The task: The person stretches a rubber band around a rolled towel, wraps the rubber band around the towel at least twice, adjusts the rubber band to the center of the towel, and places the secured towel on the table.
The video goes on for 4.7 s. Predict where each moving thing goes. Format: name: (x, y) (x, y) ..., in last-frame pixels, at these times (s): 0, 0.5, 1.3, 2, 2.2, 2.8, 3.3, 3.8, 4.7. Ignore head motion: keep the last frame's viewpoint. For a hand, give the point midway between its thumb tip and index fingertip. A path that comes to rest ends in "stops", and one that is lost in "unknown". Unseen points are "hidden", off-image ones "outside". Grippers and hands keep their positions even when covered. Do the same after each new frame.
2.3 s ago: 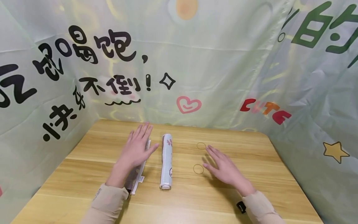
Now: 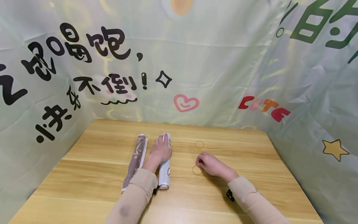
light blue rolled towel: (166, 162) (166, 162) (171, 152) (172, 147) (173, 149) (176, 149) (176, 148) (176, 148) (185, 151)
thin yellow rubber band: (197, 170) (198, 168) (209, 145) (198, 135) (199, 137) (202, 137) (202, 137) (201, 136) (202, 142)
left hand: (171, 141) (176, 141) (187, 133) (193, 137) (195, 139) (198, 142) stops
right hand: (200, 165) (202, 162) (206, 143) (202, 130) (202, 131) (207, 130) (208, 129) (209, 131) (200, 146)

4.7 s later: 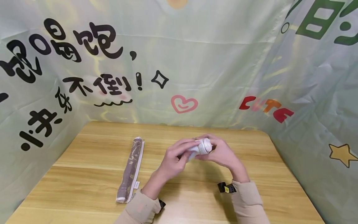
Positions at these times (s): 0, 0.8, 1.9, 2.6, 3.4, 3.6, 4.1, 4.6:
light blue rolled towel: (183, 157) (172, 157) (168, 157) (169, 151) (171, 153) (174, 156) (178, 162) (173, 155)
thin yellow rubber band: (201, 147) (183, 145) (173, 137) (188, 136) (199, 149) (199, 152) (195, 148) (191, 150)
left hand: (198, 148) (184, 136) (170, 130) (184, 138) (196, 151) (195, 154) (194, 150) (191, 152)
right hand: (199, 150) (183, 159) (180, 149) (193, 139) (199, 135) (202, 135) (197, 140) (197, 139)

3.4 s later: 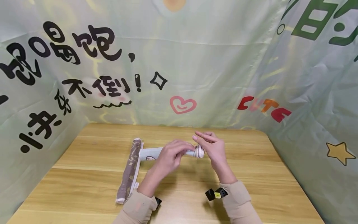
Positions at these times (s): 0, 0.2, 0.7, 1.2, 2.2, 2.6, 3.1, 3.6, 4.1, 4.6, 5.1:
light blue rolled towel: (170, 153) (173, 156) (177, 162) (172, 156) (172, 160) (172, 159) (175, 164) stops
thin yellow rubber band: (197, 149) (198, 153) (194, 148) (190, 150) (183, 143) (180, 138) (186, 143) (188, 144) (185, 142) (184, 140) (180, 136)
left hand: (194, 151) (193, 154) (193, 150) (190, 152) (184, 139) (181, 138) (184, 139) (186, 140) (186, 140) (185, 139) (179, 137)
right hand: (198, 136) (201, 135) (195, 140) (195, 139) (181, 154) (195, 136) (192, 151) (195, 148) (191, 148) (187, 142) (187, 143)

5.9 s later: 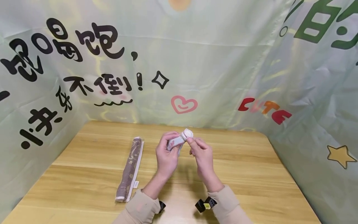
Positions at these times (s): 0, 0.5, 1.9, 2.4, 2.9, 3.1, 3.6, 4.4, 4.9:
light blue rolled towel: (172, 151) (168, 151) (173, 157) (174, 159) (173, 166) (180, 169) (178, 171) (183, 177) (186, 178)
thin yellow rubber band: (185, 138) (189, 140) (194, 154) (190, 148) (187, 142) (189, 140) (183, 143) (180, 147) (181, 149)
left hand: (184, 139) (185, 143) (194, 155) (190, 148) (187, 142) (188, 141) (185, 138) (183, 142) (183, 143)
right hand: (190, 139) (194, 138) (202, 152) (198, 144) (193, 139) (194, 138) (190, 142) (190, 146) (190, 146)

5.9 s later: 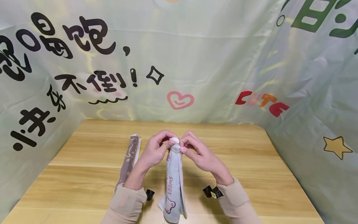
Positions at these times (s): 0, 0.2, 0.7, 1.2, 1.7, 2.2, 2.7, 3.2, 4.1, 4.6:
light blue rolled towel: (174, 179) (175, 178) (176, 175) (178, 176) (180, 171) (188, 166) (190, 165) (185, 172) (184, 179) (181, 179)
thin yellow rubber band: (176, 148) (176, 147) (177, 145) (177, 145) (176, 143) (177, 140) (178, 139) (175, 144) (176, 149) (175, 148)
left hand: (180, 141) (179, 141) (177, 138) (178, 138) (176, 135) (176, 132) (179, 133) (176, 137) (179, 142) (178, 142)
right hand: (184, 151) (185, 150) (186, 149) (183, 151) (183, 147) (187, 140) (183, 143) (184, 142) (183, 147) (182, 146)

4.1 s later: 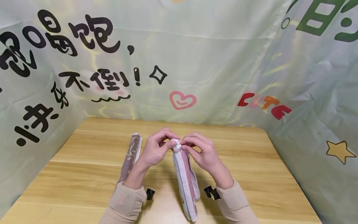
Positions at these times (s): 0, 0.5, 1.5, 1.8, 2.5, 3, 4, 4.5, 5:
light blue rolled towel: (185, 179) (182, 179) (181, 181) (181, 179) (178, 180) (179, 181) (183, 178) (184, 169) (182, 174)
thin yellow rubber band: (177, 149) (176, 148) (178, 151) (177, 149) (176, 150) (177, 151) (177, 148) (175, 141) (172, 142)
left hand: (181, 142) (180, 141) (181, 143) (180, 142) (179, 142) (180, 143) (178, 140) (175, 134) (175, 138)
right hand: (185, 147) (184, 146) (186, 149) (185, 147) (185, 150) (185, 154) (183, 151) (182, 146) (178, 148)

